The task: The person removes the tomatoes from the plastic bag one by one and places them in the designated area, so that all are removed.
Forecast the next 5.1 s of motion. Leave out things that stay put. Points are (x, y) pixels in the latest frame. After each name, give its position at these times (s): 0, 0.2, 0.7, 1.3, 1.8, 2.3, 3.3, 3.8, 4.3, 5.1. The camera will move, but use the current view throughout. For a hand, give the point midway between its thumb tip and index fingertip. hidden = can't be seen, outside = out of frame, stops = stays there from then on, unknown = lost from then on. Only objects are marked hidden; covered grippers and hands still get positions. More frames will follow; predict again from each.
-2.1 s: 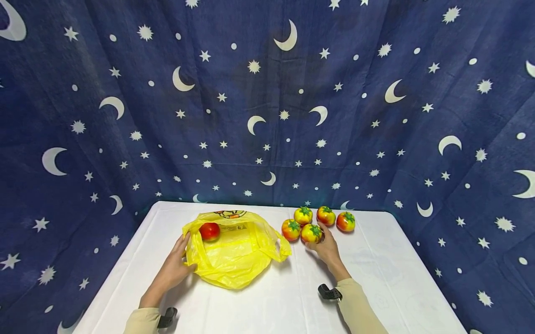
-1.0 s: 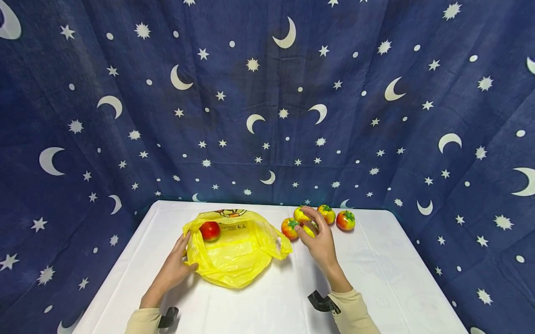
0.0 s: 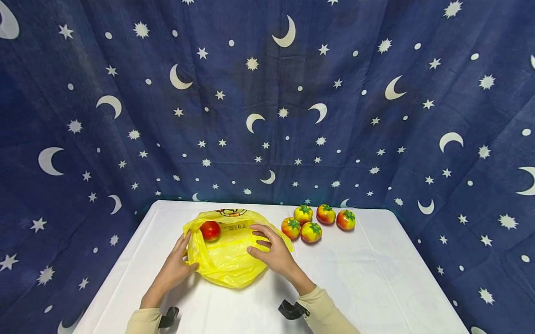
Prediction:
red and yellow tomato: (211, 231) (211, 231) (211, 231) (211, 231) (211, 231) (211, 231) (209, 231) (209, 235) (212, 238) (219, 238)
right hand: (250, 238) (241, 241) (226, 238) (217, 236) (215, 232) (214, 232) (211, 233) (210, 237) (213, 237) (221, 237)

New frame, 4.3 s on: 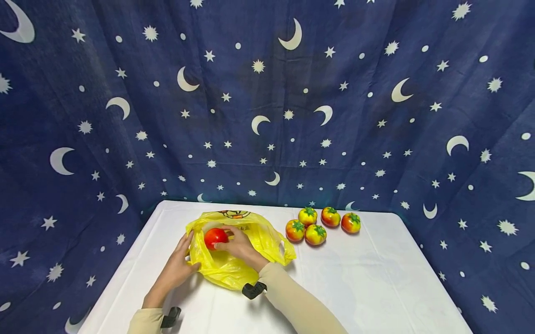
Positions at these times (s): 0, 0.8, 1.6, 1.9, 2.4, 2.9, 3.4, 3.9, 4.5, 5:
red and yellow tomato: (217, 238) (224, 239) (233, 235) (236, 234) (241, 234) (250, 235) (259, 233) (268, 231) (276, 231) (282, 230)
right hand: (218, 238) (226, 238) (234, 232) (238, 230) (242, 230) (251, 230) (258, 229) (267, 227) (277, 223) (285, 224)

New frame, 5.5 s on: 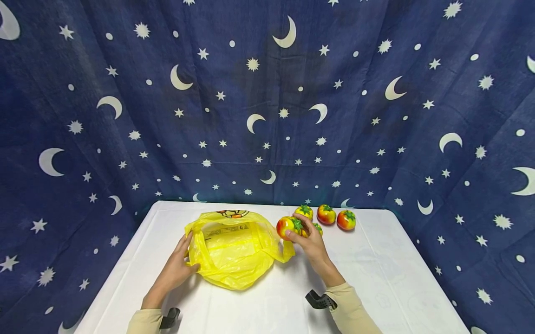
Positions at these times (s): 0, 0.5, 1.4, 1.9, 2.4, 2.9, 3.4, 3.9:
red and yellow tomato: (288, 228) (298, 231) (320, 235) (330, 235) (334, 235) (333, 235) stops
right hand: (292, 223) (301, 229) (323, 231) (334, 232) (339, 232) (338, 231) (339, 232) (345, 228)

